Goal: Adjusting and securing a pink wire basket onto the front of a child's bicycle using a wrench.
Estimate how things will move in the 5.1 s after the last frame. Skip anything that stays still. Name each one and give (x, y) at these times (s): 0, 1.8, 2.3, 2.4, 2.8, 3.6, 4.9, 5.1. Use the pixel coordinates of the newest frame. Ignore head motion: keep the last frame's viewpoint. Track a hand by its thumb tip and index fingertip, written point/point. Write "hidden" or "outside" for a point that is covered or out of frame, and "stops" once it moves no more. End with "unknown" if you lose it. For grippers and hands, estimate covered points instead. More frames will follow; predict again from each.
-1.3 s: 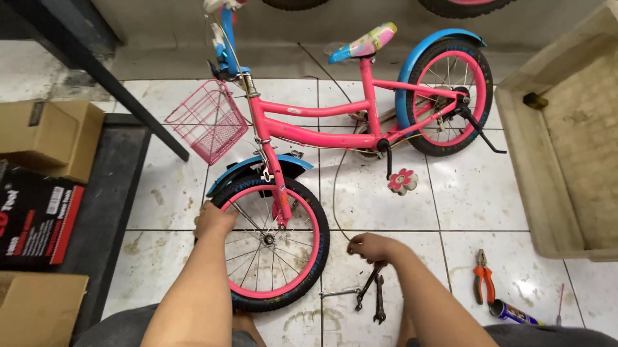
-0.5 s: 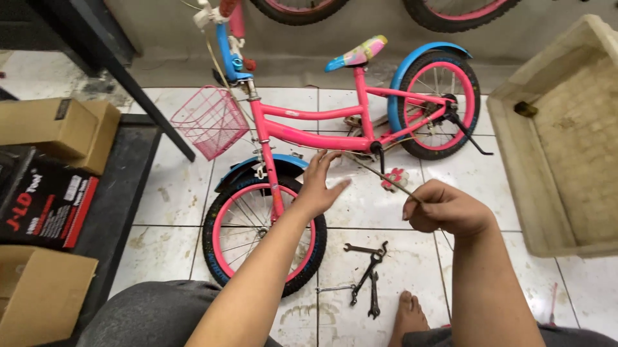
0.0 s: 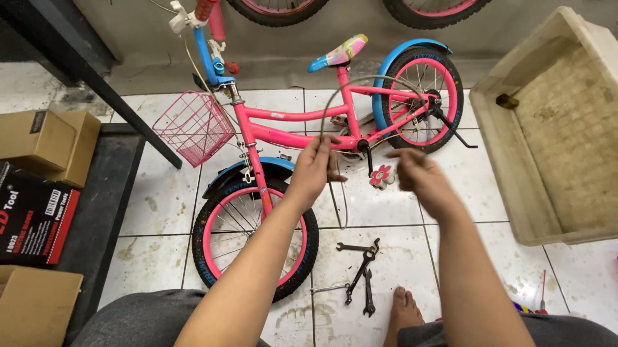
pink child's bicycle: (303, 141) (306, 145) (311, 144) (311, 143) (307, 138) (311, 131) (305, 134) (295, 131)
small dark wrench: (369, 292) (369, 292) (369, 292) (369, 292) (369, 292) (369, 280) (348, 282) (348, 282)
stubby red screwdriver: hidden hidden hidden hidden hidden (447, 311) (359, 235) (308, 235)
left hand: (325, 136)/(338, 142) (281, 180)/(281, 185) (277, 188)/(275, 193) (277, 189)/(275, 192) (292, 205)/(290, 207) (288, 237)/(283, 235) (269, 260)/(256, 240) (273, 282)/(260, 245)

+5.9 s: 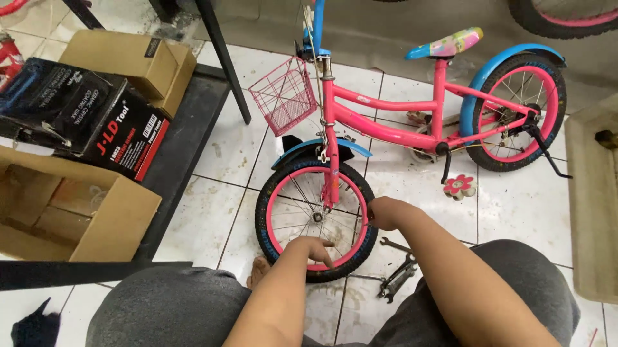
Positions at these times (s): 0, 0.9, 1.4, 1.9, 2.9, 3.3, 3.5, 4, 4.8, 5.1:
pink child's bicycle: (384, 133) (385, 133) (382, 140) (388, 132) (398, 137) (393, 136) (395, 136) (412, 129) (390, 119) (390, 119)
pink wire basket: (285, 94) (285, 94) (285, 94) (299, 109) (307, 120) (308, 119) (311, 119) (318, 119) (310, 108) (310, 105)
stubby red screwdriver: (371, 214) (379, 224) (373, 221) (380, 192) (420, 164) (419, 154) (395, 148) (358, 65) (325, 66) (325, 61)
left hand: (331, 269)/(331, 249) (282, 224)/(262, 217) (270, 119)/(242, 100) (296, 94)/(290, 110) (335, 114)/(327, 122) (338, 124)/(331, 116) (340, 123)/(333, 114) (340, 124)/(333, 115) (310, 119)/(301, 116) (316, 118)/(303, 120)
right hand: (371, 221)/(369, 219) (379, 234)/(379, 231) (372, 225)/(370, 222) (376, 197)/(378, 198) (412, 174)/(413, 170) (408, 174)/(419, 166) (385, 163)/(390, 156) (342, 73)/(347, 70) (320, 79)/(324, 70) (323, 74)/(325, 68)

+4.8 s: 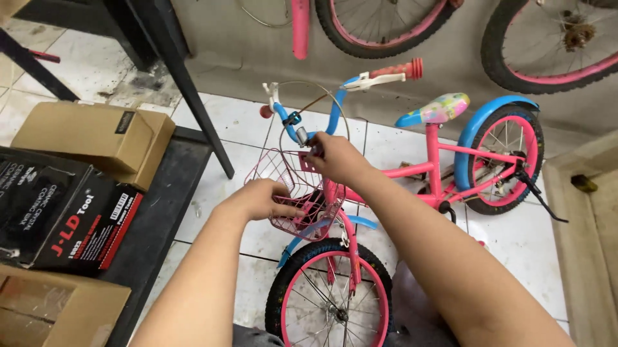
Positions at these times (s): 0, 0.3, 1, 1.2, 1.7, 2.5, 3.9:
stubby red screwdriver: (315, 149) (315, 140) (313, 143) (315, 146) (315, 145) (313, 152) (298, 165)
left hand: (298, 215)/(287, 205) (305, 213)/(290, 207) (316, 212)/(296, 210) (321, 212)/(298, 210) (325, 209)/(299, 208) (328, 210)/(302, 207) (304, 164)/(297, 167)
right hand: (308, 161)/(313, 148) (312, 152)/(314, 143) (313, 153)/(312, 140) (314, 156)/(313, 143) (313, 154)/(309, 142) (317, 160)/(307, 152) (313, 175)/(306, 165)

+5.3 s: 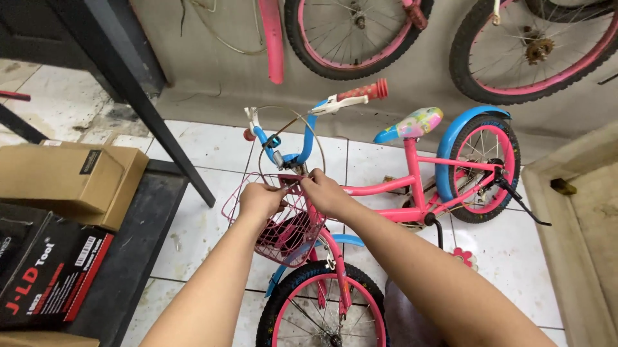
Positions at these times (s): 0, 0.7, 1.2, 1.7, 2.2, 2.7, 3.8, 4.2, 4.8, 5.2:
stubby red screwdriver: (284, 191) (288, 188) (285, 188) (292, 184) (288, 184) (286, 184) (287, 191) (286, 183) (276, 181) (280, 184)
left hand: (284, 193)/(278, 194) (291, 190)/(280, 198) (284, 186)/(279, 197) (293, 180)/(282, 191) (289, 185)/(276, 186) (290, 180)/(280, 191) (285, 180)/(286, 195) (292, 184)/(281, 182) (283, 183)/(275, 186) (288, 188)/(281, 187)

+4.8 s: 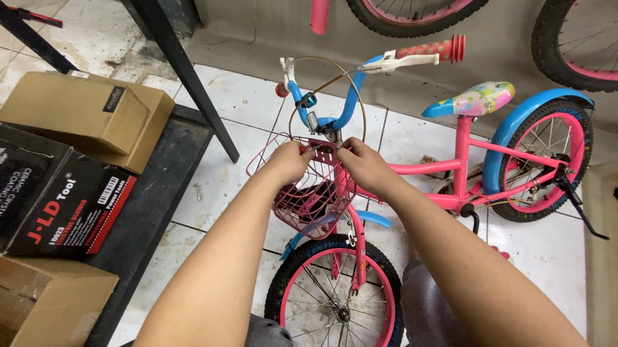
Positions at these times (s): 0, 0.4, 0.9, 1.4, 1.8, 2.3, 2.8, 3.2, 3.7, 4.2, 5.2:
stubby red screwdriver: (306, 150) (310, 154) (312, 153) (311, 155) (313, 156) (317, 154) (316, 160) (315, 156) (321, 155) stops
left hand: (313, 154)/(304, 156) (318, 160)/(310, 157) (320, 160)/(313, 157) (319, 160)/(312, 157) (319, 163)/(313, 157) (320, 160)/(312, 163) (313, 148)/(318, 160) (321, 158)/(308, 158) (317, 157)/(313, 162) (320, 162)/(307, 161) (323, 159)/(310, 156)

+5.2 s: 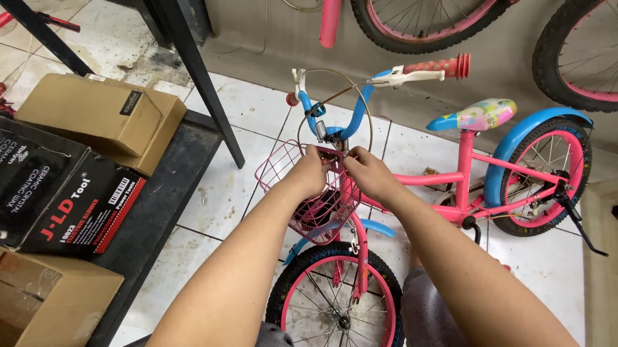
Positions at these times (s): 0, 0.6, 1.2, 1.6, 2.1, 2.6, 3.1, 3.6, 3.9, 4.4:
left hand: (330, 165)/(316, 163) (329, 164)/(314, 164) (319, 155)/(323, 177) (325, 167)/(309, 159) (320, 169)/(314, 168) (326, 153)/(313, 168) (331, 162)/(318, 170) (320, 160)/(310, 166) (317, 159)/(308, 165) (306, 161)/(299, 164)
right hand: (346, 163)/(344, 163) (347, 162)/(345, 162) (346, 160)/(344, 161) (345, 163)/(343, 163) (345, 164)/(343, 164) (344, 162)/(346, 158) (333, 161)/(341, 157) (335, 165)/(331, 162) (332, 163)/(332, 161) (314, 173)/(343, 160)

